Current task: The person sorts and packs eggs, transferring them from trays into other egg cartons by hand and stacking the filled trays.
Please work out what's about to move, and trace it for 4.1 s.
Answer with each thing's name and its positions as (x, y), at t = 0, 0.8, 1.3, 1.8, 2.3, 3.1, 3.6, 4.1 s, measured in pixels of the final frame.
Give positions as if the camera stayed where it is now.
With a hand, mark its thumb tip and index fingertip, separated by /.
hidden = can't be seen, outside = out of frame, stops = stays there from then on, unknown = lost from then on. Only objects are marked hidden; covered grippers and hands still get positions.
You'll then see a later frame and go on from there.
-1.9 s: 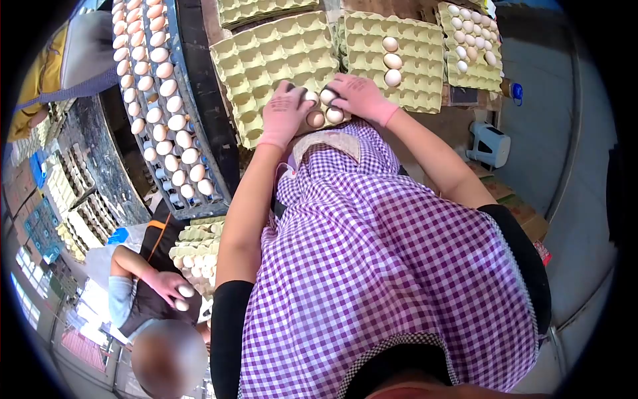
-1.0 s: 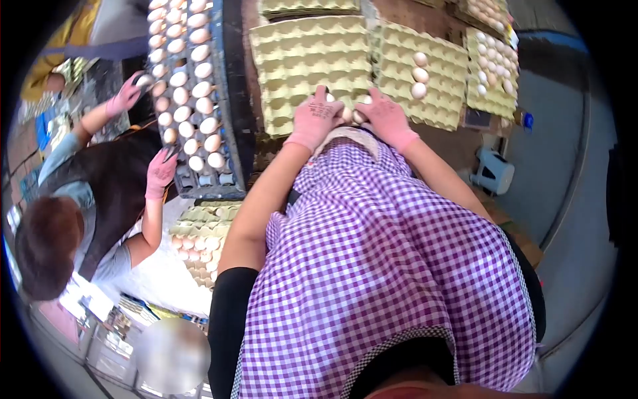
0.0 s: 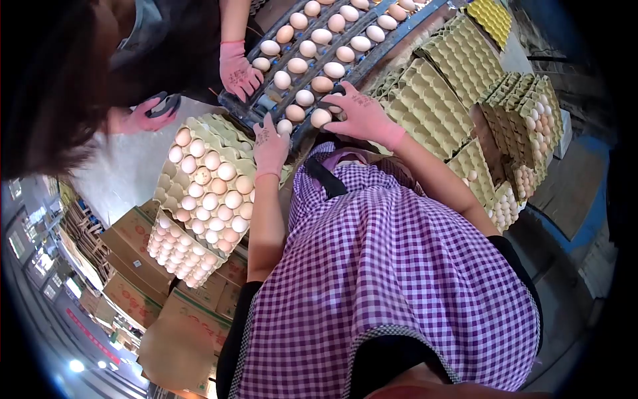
green pulp egg tray: (424, 108) (424, 108) (424, 108) (424, 108) (427, 116) (464, 69) (469, 72) (460, 66)
handful of eggs: (326, 114) (255, 67) hidden hidden hidden hidden hidden hidden
left hand: (284, 131)/(265, 115) (239, 130)/(220, 119) (269, 143)/(259, 130) (339, 117)/(330, 99) (387, 119)/(381, 97) (387, 105)/(375, 89) (357, 141)/(352, 125) (309, 204)/(299, 195)
right hand: (328, 129)/(325, 100) (262, 86)/(253, 80) (247, 113)/(240, 105) (367, 119)/(372, 96) (424, 161)/(427, 142) (474, 98)/(481, 83) (480, 95)/(491, 79) (459, 89)/(466, 71)

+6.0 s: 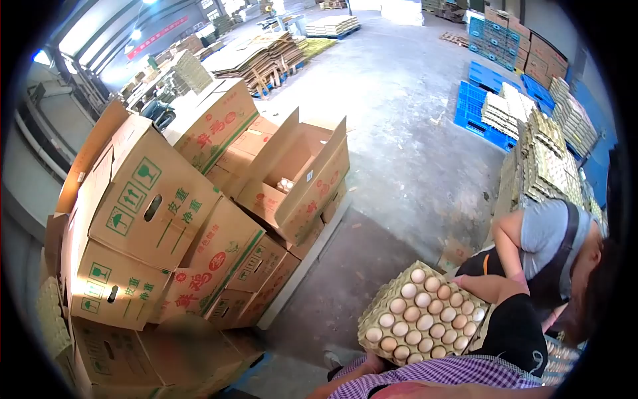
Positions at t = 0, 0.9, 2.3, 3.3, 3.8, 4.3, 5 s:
stack of filled egg trays: (424, 317) hidden hidden outside hidden hidden hidden

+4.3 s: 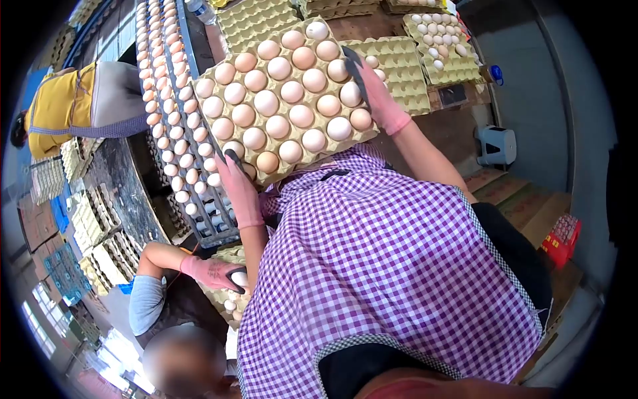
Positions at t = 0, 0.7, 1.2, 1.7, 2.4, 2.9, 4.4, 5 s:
stack of filled egg trays: (284, 102) (251, 124) stops
handful of eggs: (222, 129) (223, 127) (185, 163) (220, 216) (237, 180) (211, 184) (280, 148) (369, 138)
handful of eggs: hidden (219, 135) (219, 135) (224, 143) (268, 94) (270, 128) (321, 84) (401, 103)
left hand: (225, 153)/(217, 146) (214, 134)/(205, 121) (177, 174)/(170, 156) (228, 203)/(203, 201) (246, 195)/(230, 170) (200, 188)/(195, 170) (292, 168)/(286, 147) (375, 147)/(366, 122)
right hand: (351, 61)/(341, 48) (325, 114)/(321, 87) (289, 102)/(278, 78) (246, 126)/(233, 114) (303, 64)/(283, 63) (285, 136)/(276, 123) (325, 78)/(308, 56) (395, 107)/(402, 95)

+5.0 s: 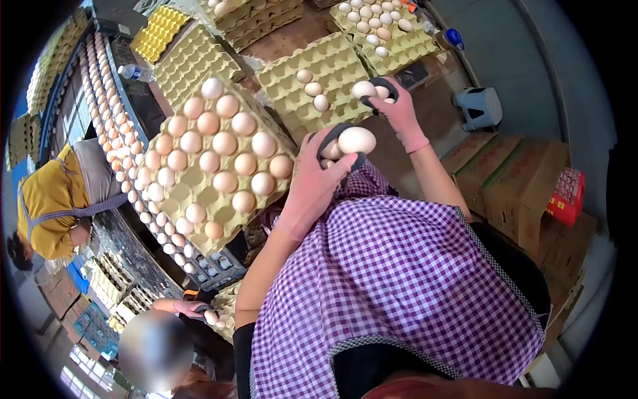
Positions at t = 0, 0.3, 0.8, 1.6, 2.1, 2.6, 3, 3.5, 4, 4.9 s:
handful of eggs: (346, 146) (331, 69) (316, 56) hidden hidden hidden hidden hidden hidden hidden
handful of eggs: (372, 93) (360, 60) (343, 48) hidden hidden hidden hidden hidden hidden hidden
pair of eggs: hidden hidden hidden (199, 117) (182, 141) (172, 132) (176, 130) (187, 144) (301, 74) (328, 58)
left hand: (356, 157)/(338, 128) (351, 80)/(334, 67) (323, 51)/(311, 42) (246, 222)/(222, 215) (195, 233)/(175, 228) (166, 214)/(155, 203) (170, 250)/(162, 245) (196, 226)/(179, 216) (194, 220)/(181, 212) (192, 215)/(168, 211)
right hand: (366, 98)/(370, 82) (359, 75)/(358, 58) (337, 47)/(331, 36) (260, 119)/(239, 103) (195, 147)/(176, 133) (169, 130)/(165, 117) (162, 123)/(154, 124) (175, 128)/(167, 148) (297, 52)/(280, 60) (323, 70)/(313, 52)

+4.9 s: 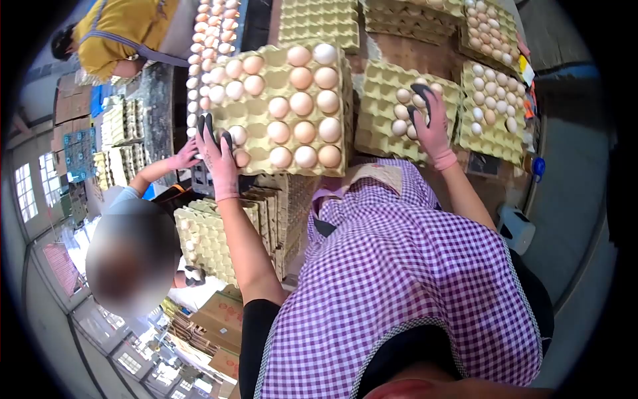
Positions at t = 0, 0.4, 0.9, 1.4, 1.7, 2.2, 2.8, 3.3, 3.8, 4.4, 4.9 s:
handful of eggs: (226, 81) (232, 76) (205, 79) (227, 78) (183, 150) (221, 179) (199, 151) hidden hidden hidden hidden
handful of eggs: (312, 66) (312, 63) (291, 51) (255, 57) (184, 108) (211, 156) (190, 118) hidden hidden hidden hidden
handful of eggs: hidden (227, 138) (227, 138) (227, 138) (227, 138) (227, 138) (227, 138) (227, 138) (228, 139) (193, 145) (211, 100)
handful of eggs: hidden hidden hidden hidden hidden hidden hidden (236, 107) (244, 111) (225, 95) (216, 129)
left hand: (223, 136)/(208, 118) (239, 64)/(231, 49) (210, 73)/(200, 64) (238, 84)/(236, 72) (180, 162)/(178, 153) (217, 188)/(211, 181) (199, 146)/(191, 142) (188, 149)/(180, 142) (238, 145)/(222, 125) (186, 144)/(182, 130) (213, 113)/(207, 93)
right hand: (411, 110)/(416, 89) (280, 52)/(293, 27) (275, 59)/(275, 38) (248, 69)/(245, 53) (180, 107)/(174, 90) (206, 158)/(206, 153) (194, 123)/(189, 120) (188, 67)/(188, 44) (290, 107)/(281, 79) (292, 56)/(280, 40) (276, 122)/(262, 105)

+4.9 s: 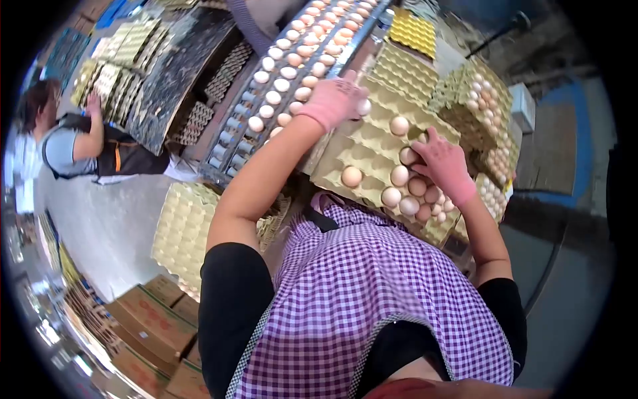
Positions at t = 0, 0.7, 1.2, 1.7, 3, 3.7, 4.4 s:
handful of eggs: (354, 104) (231, 128) (226, 125) hidden hidden hidden hidden
handful of eggs: (416, 152) (231, 107) hidden hidden hidden hidden hidden
white egg: hidden hidden (270, 62) (324, 46) (461, 172) (454, 170) hidden
handful of eggs: hidden hidden hidden hidden (439, 180) (476, 175) (468, 160)
handful of eggs: (351, 177) (351, 177) (351, 177) (351, 177) (351, 177) (390, 173) (410, 163)
left hand: (359, 119)/(361, 97) (236, 131)/(222, 126) (227, 131)/(207, 125) (359, 146)/(342, 118) (343, 135)/(325, 114) (400, 187)/(399, 177) (407, 180)/(415, 163)
right hand: (419, 168)/(417, 149) (239, 115)/(236, 102) (266, 66)/(269, 59) (336, 52)/(317, 38) (453, 190)/(459, 172) (483, 176)/(473, 162) (457, 170)/(459, 155)

